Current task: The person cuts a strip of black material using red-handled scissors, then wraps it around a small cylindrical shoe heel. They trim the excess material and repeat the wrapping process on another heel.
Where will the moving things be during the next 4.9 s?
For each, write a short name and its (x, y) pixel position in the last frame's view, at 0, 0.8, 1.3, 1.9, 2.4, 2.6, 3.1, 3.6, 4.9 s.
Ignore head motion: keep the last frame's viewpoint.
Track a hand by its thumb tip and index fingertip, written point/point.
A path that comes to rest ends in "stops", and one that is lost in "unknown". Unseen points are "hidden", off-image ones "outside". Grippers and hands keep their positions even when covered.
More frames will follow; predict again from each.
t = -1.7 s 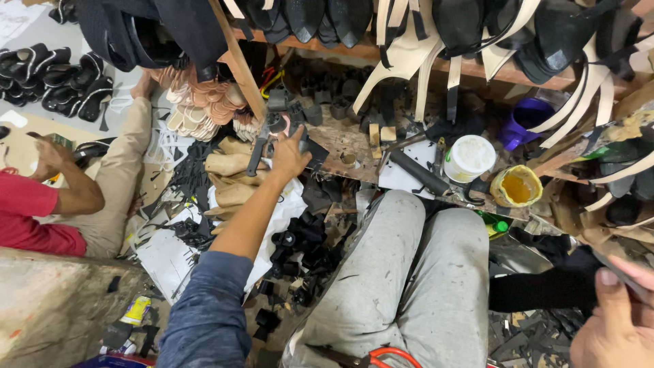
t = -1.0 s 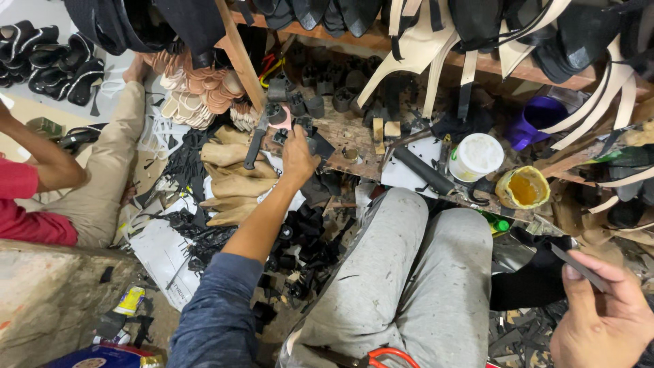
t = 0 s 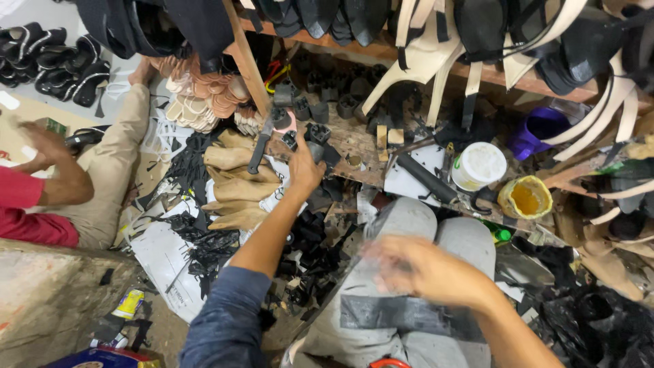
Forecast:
small dark grey shoe heel: (315, 152) (317, 152) (377, 193) (340, 216) (397, 254) (410, 271) (428, 292) (436, 239) (417, 235)
strip of black material: (409, 316) (409, 316) (409, 316) (424, 313) (457, 256) (444, 249) (491, 281) (530, 298) (453, 263)
left hand: (331, 153)/(305, 109) (328, 146)/(315, 117) (358, 172)/(360, 145) (334, 215)/(336, 199) (385, 247)/(405, 227) (403, 268)/(425, 236) (426, 316)/(453, 280) (417, 236)/(426, 203) (411, 240)/(417, 206)
right hand: (371, 287)/(360, 256) (314, 149)/(321, 129) (388, 188)/(392, 164) (371, 313)/(381, 300) (458, 256)/(467, 245) (452, 268)/(451, 250) (490, 279)/(497, 254) (535, 275)/(542, 264) (446, 248)/(452, 250)

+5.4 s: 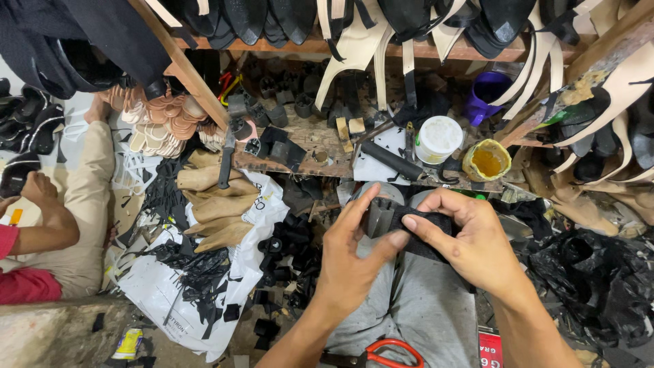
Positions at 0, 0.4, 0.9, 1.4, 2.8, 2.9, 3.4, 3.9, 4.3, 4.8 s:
small dark grey shoe heel: (383, 219) (366, 213) (391, 232) (397, 233) (384, 230) (378, 234) (390, 235) (391, 234) (389, 223) (397, 236)
strip of black material: (427, 237) (408, 226) (443, 239) (455, 238) (443, 232) (440, 234) (447, 232) (444, 230) (465, 270) (473, 289)
left hand: (398, 237)/(379, 192) (374, 215)/(368, 190) (405, 240)/(394, 210) (398, 239)/(391, 204) (388, 246)/(385, 206) (397, 254)/(383, 212) (406, 251)/(398, 210) (407, 256)/(399, 207) (398, 247)/(382, 195) (408, 267)/(394, 204)
right hand: (408, 223)/(416, 224) (404, 280)/(388, 290) (423, 235)/(424, 216) (418, 231)/(425, 223) (407, 232)/(410, 227) (402, 238)/(405, 232) (415, 233)/(421, 224) (410, 233)/(413, 217) (408, 260)/(431, 231) (411, 275)/(427, 266)

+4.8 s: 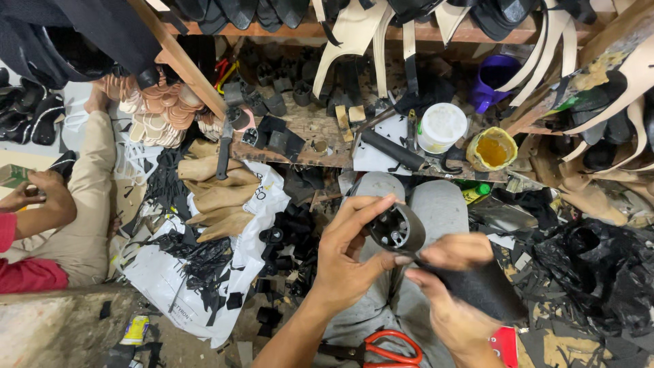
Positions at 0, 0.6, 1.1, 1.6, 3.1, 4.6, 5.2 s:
small dark grey shoe heel: (395, 229) (395, 245) (393, 234) (396, 234) (400, 240) (377, 235) (345, 197)
strip of black material: (472, 284) (473, 240) (444, 219) (473, 250) (462, 249) (423, 241) (410, 204)
left hand: (406, 261)/(393, 196) (410, 276)/(407, 217) (397, 258)/(367, 184) (405, 262)/(385, 206) (409, 261)/(391, 204) (381, 232)/(384, 209) (339, 192)/(349, 176)
right hand: (410, 269)/(426, 260) (436, 236)/(453, 227) (414, 221)/(426, 206) (438, 246)/(451, 232) (424, 237)/(430, 229) (434, 224)/(422, 216) (379, 354)/(388, 344)

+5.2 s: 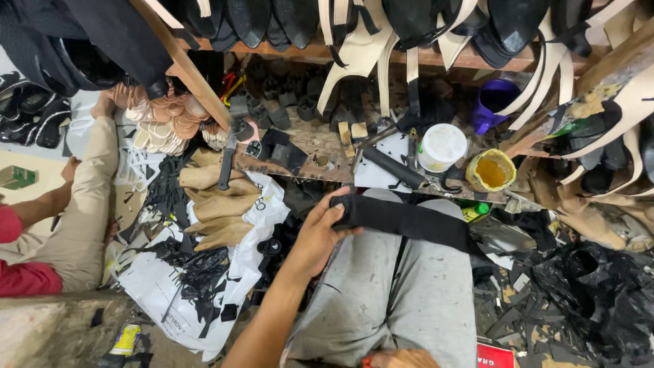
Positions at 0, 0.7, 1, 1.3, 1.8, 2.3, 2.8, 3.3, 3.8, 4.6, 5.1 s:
small dark grey shoe heel: (344, 212) (362, 221) (355, 224) (350, 222) (351, 236) (347, 236) (333, 222) (379, 269) (369, 270) (371, 274) (345, 240)
strip of black material: (409, 221) (413, 221) (421, 214) (412, 216) (418, 224) (418, 226) (409, 221) (407, 238) (420, 240) (421, 236) (412, 227)
red-handled scissors: (366, 362) (501, 243) (499, 227) (408, 319) (398, 295) (399, 289) (405, 326) (484, 229) (464, 336) (434, 313) (435, 312)
left hand: (339, 207)/(349, 191) (373, 215)/(375, 209) (347, 216)/(363, 197) (346, 222)/(353, 198) (352, 245)/(349, 213) (349, 245)/(346, 213) (321, 220)/(336, 203) (378, 276)/(386, 246) (370, 287)/(384, 252) (370, 293)/(387, 254) (348, 259)/(350, 217)
right hand: outside/(384, 364) (456, 232)/(466, 233) (453, 242)/(464, 243) (413, 340)/(394, 319) (376, 316)/(404, 280) (376, 314)/(406, 284) (402, 343)/(389, 313) (421, 250)/(444, 242) outside/(466, 320) (428, 351)/(455, 326) (425, 338)/(443, 322)

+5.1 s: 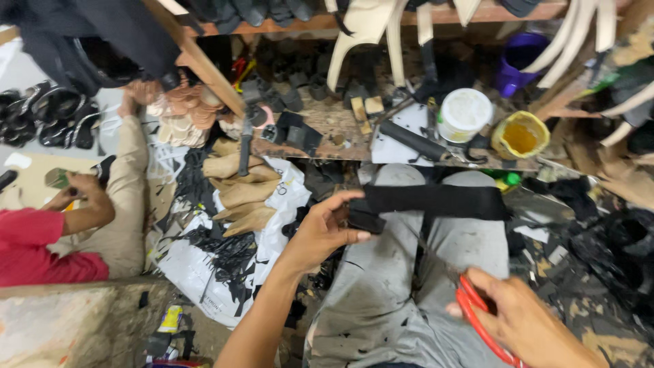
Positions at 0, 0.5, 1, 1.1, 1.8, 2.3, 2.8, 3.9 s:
small dark grey shoe heel: (365, 218) (373, 212) (338, 191) (334, 194) (389, 219) (400, 225) (393, 218) (364, 191)
red-handled scissors: (462, 286) (398, 341) (406, 340) (432, 332) (489, 227) (477, 210) (482, 208) (431, 252)
left hand: (368, 237)/(369, 194) (379, 238)/(375, 193) (336, 209)/(314, 166) (338, 204)/(336, 176) (387, 230)/(378, 185) (411, 254)/(399, 201) (396, 236)/(388, 192) (366, 199)/(354, 166)
right hand: (452, 312)/(471, 296) (420, 312)/(418, 291) (428, 346)/(421, 340) (444, 335)/(437, 336) (444, 254)/(464, 239) (423, 243)/(451, 229) (432, 248)/(454, 237) (412, 286)/(447, 246)

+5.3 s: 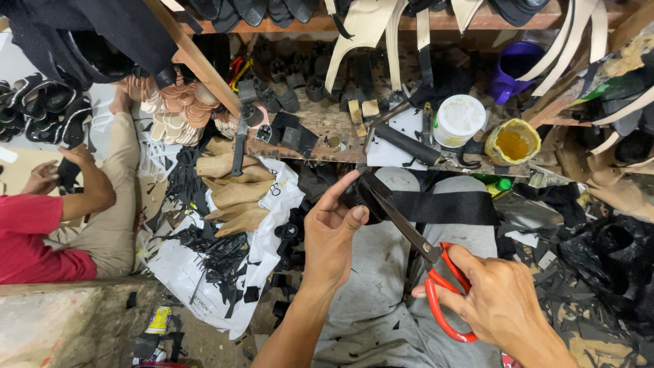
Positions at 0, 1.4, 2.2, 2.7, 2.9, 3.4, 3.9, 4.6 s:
small dark grey shoe heel: (365, 198) (360, 201) (364, 211) (384, 219) (391, 226) (388, 222) (375, 213) (373, 214)
red-handled scissors: (430, 254) (417, 248) (417, 241) (509, 218) (471, 214) (458, 225) (429, 248) (429, 250)
left hand: (367, 208)/(355, 173) (361, 215)/(355, 181) (368, 215)/(357, 184) (381, 233)/(367, 192) (399, 249)/(388, 216) (389, 232)/(379, 196) (375, 223)/(352, 178) (371, 225)/(347, 179)
right hand: (415, 289)/(445, 250) (394, 286)/(439, 245) (409, 279)/(437, 245) (439, 250)/(465, 238) (413, 235)/(448, 224) (425, 246)/(452, 232) (422, 298)/(448, 241) (431, 289)/(448, 265)

